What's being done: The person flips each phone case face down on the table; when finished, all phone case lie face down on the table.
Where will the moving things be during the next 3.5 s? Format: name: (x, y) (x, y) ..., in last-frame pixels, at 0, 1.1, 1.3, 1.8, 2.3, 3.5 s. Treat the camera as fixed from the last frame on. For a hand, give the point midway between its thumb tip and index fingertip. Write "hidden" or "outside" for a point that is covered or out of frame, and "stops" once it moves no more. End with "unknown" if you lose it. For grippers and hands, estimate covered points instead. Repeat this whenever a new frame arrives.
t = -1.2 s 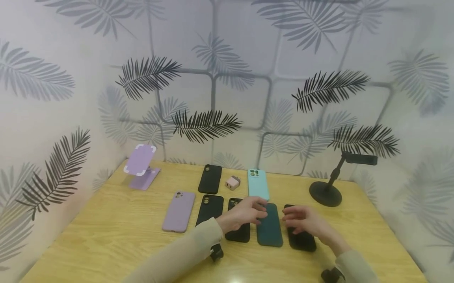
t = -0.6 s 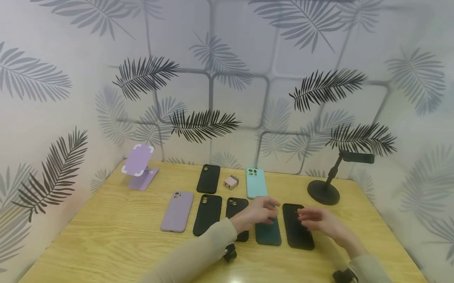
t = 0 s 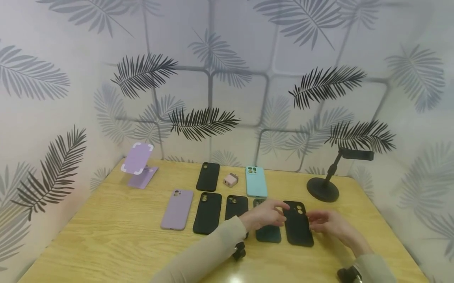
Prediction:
left hand: (284, 209) (286, 202) (286, 203) (290, 203) (292, 205) (285, 208)
right hand: (301, 215) (296, 210) (295, 210) (294, 205) (295, 203) (305, 209)

